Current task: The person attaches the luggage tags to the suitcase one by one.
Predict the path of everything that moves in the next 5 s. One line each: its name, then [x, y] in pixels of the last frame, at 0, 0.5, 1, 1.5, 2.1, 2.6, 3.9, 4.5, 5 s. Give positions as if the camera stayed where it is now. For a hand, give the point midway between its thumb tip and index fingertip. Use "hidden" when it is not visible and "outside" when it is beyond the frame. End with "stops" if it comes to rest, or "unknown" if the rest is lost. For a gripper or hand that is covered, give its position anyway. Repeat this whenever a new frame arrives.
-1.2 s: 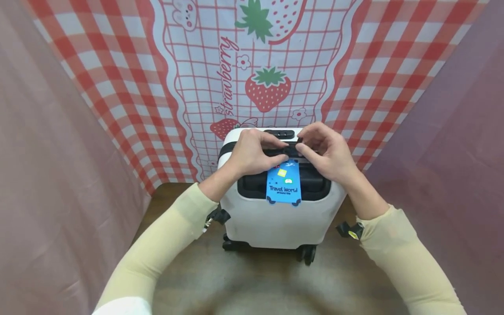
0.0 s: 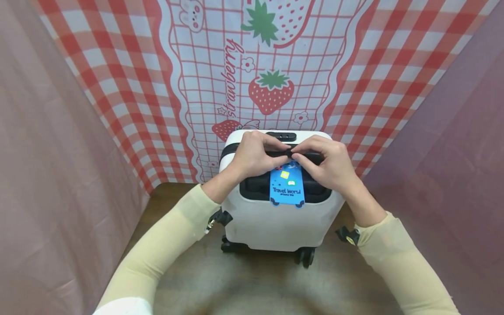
right hand: [297, 154] [298, 155] [297, 154] [297, 154] [297, 155] [298, 154] [295, 144] [298, 143] [301, 139]

